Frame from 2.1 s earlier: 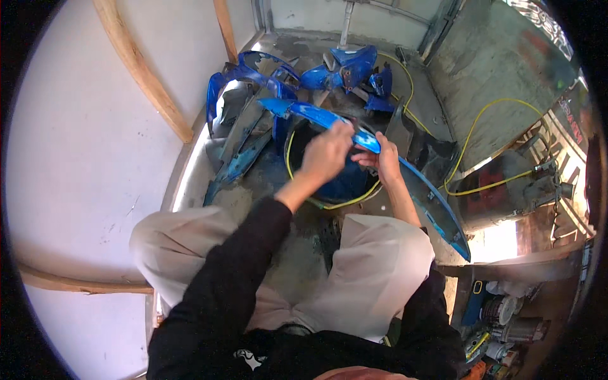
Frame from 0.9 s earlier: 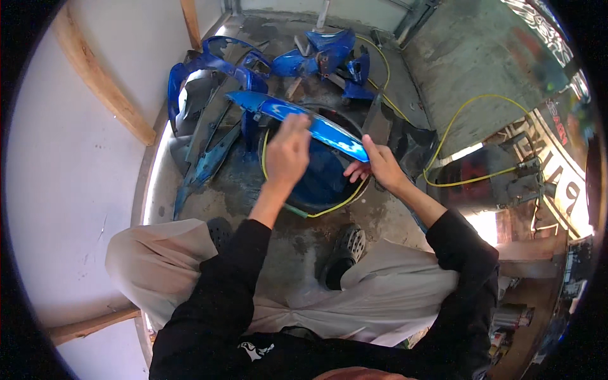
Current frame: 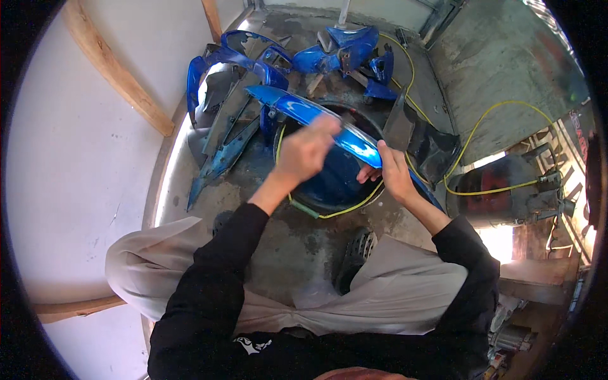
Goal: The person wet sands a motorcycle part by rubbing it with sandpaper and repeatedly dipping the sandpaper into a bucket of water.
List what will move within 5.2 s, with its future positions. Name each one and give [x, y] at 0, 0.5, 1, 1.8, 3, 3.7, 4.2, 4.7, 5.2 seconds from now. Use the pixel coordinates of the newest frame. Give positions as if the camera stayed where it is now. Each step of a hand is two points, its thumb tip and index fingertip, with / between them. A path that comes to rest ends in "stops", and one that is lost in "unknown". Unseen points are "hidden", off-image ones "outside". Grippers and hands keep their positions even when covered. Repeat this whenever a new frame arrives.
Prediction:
gray sandpaper piece: [338, 120] [298, 102] [331, 114] [331, 108] [356, 132] [358, 132] [339, 121] [308, 105] [287, 100]
left hand: [327, 132]/[332, 123] [311, 115]/[313, 109] [326, 129]/[328, 118] [328, 119]/[331, 107] [342, 140]/[347, 128] [343, 141]/[347, 129] [330, 130]/[334, 122] [306, 114]/[310, 104] [300, 107]/[300, 98]
right hand: [383, 137]/[366, 162] [386, 134]/[368, 164] [383, 139]/[367, 164] [376, 150]/[369, 149] [369, 162]/[368, 139] [368, 164]/[373, 137] [367, 164]/[373, 137] [366, 161]/[370, 135] [363, 163]/[366, 137]

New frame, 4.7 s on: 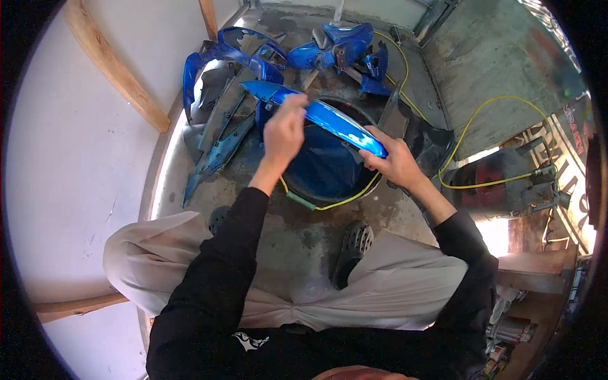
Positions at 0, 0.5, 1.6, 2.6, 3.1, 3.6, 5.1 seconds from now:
gray sandpaper piece: [305, 98] [284, 93] [271, 98] [288, 103] [287, 103] [288, 98] [310, 109]
left hand: [303, 107]/[307, 97] [296, 100]/[297, 92] [273, 95]/[267, 87] [297, 106]/[294, 108] [298, 107]/[295, 110] [298, 101]/[294, 104] [316, 117]/[311, 118]

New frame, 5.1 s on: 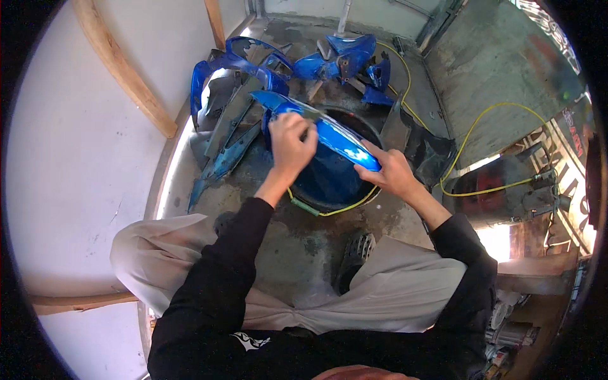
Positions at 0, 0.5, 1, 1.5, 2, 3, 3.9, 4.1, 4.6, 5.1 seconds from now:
gray sandpaper piece: [311, 117] [327, 121] [342, 132] [354, 143] [357, 142] [350, 141] [279, 109] [354, 142] [338, 131] [323, 119]
left hand: [316, 125]/[312, 126] [327, 130]/[325, 131] [336, 136]/[330, 137] [348, 146]/[341, 148] [348, 148]/[345, 148] [343, 147]/[341, 146] [291, 110]/[287, 113] [348, 149]/[345, 150] [333, 138]/[330, 137] [325, 125]/[319, 128]

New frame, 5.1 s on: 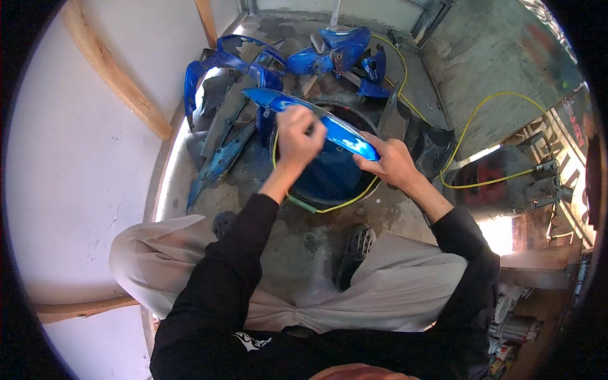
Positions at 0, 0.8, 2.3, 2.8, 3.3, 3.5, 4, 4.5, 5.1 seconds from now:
gray sandpaper piece: [316, 114] [303, 111] [334, 126] [347, 136] [343, 134] [281, 104] [307, 114] [320, 121] [293, 112]
left hand: [319, 120]/[313, 123] [304, 117]/[301, 120] [328, 132]/[325, 133] [338, 141]/[333, 145] [335, 140]/[332, 139] [288, 107]/[284, 113] [307, 119]/[304, 122] [318, 128]/[313, 130] [298, 118]/[295, 120]

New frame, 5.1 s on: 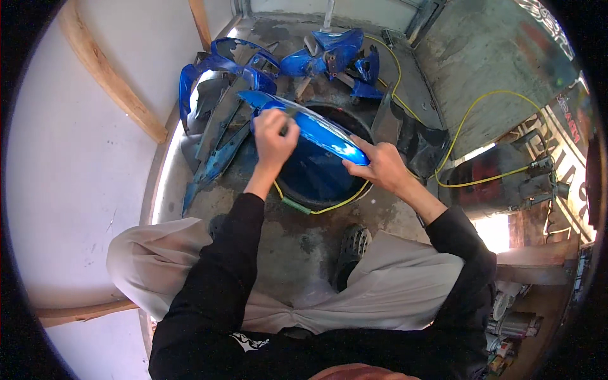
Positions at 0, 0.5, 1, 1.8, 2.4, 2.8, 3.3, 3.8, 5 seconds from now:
gray sandpaper piece: [290, 114] [297, 115] [302, 115] [332, 128] [344, 143] [276, 114] [272, 112] [307, 118] [286, 115]
left hand: [295, 120]/[292, 123] [300, 121]/[297, 124] [301, 123]/[300, 123] [329, 139]/[325, 139] [335, 150]/[335, 148] [286, 120]/[283, 122] [281, 115]/[277, 118] [305, 125]/[301, 129] [294, 120]/[292, 121]

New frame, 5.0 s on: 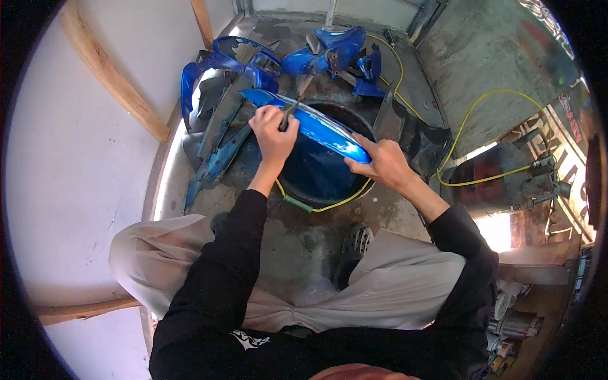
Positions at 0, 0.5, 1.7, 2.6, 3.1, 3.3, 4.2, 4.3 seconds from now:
gray sandpaper piece: [289, 113] [339, 129] [320, 116] [273, 102] [302, 110] [305, 114] [279, 106] [339, 130]
left hand: [297, 118]/[295, 119] [332, 137]/[328, 141] [319, 127]/[318, 127] [281, 108]/[280, 110] [301, 118]/[300, 119] [307, 120]/[304, 121] [288, 110]/[287, 111] [326, 134]/[322, 137]

